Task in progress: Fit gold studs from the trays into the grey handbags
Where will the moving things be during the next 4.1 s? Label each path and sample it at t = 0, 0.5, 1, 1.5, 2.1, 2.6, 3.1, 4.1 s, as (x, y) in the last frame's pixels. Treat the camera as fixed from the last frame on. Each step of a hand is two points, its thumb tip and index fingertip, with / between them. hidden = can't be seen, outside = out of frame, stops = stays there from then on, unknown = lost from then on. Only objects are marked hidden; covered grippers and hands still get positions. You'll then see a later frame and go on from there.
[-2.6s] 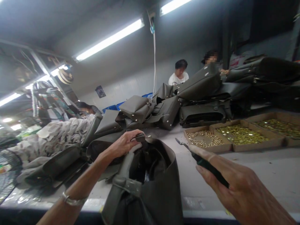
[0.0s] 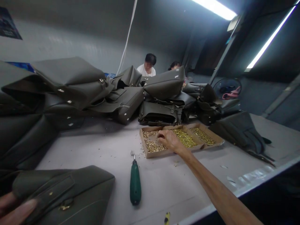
right hand: (161, 139)/(158, 140) (152, 141)/(155, 142) (145, 138)/(145, 140) (36, 200)/(35, 210) (29, 202)/(34, 217) (7, 209)/(44, 200) (28, 196)/(46, 197) (31, 195)/(49, 195)

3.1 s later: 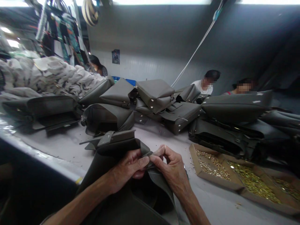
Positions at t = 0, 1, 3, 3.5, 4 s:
grey handbag with strap flap: (127, 186) (126, 185) (138, 152) (135, 149) (121, 155)
right hand: (152, 155)/(155, 160) (152, 156)/(156, 161) (153, 164)/(153, 158) (152, 165)/(156, 161) (154, 159)/(156, 159)

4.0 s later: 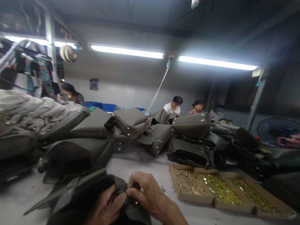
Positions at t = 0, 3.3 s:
grey handbag with strap flap: (89, 200) (125, 117)
grey handbag with strap flap: (131, 122) (128, 183)
left hand: (125, 190)/(125, 186) (80, 194)/(84, 188)
right hand: (128, 193)/(130, 193) (128, 171)/(137, 175)

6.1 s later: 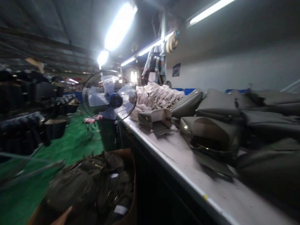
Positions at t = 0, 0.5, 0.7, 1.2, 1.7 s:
grey handbag with strap flap: (272, 175) outside outside outside outside
olive zippered pouch: hidden hidden (118, 161) outside hidden

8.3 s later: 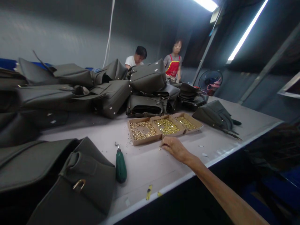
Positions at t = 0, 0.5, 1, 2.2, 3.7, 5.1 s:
grey handbag with strap flap: hidden (15, 205) outside hidden outside (26, 208)

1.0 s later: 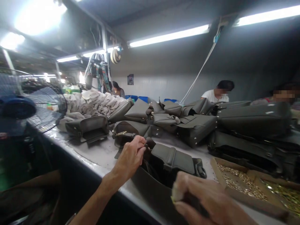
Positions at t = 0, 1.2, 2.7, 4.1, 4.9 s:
grey handbag with strap flap: (169, 175) (155, 175) (163, 157) (173, 186) (168, 182)
olive zippered pouch: (129, 140) (122, 138) (134, 139) hidden hidden
left hand: (144, 147)/(146, 145) (139, 146)/(139, 146) (136, 154)/(145, 142) (145, 145)/(143, 150) (143, 147)/(143, 153)
right hand: (182, 203)/(181, 209) (142, 143)/(143, 148) unknown

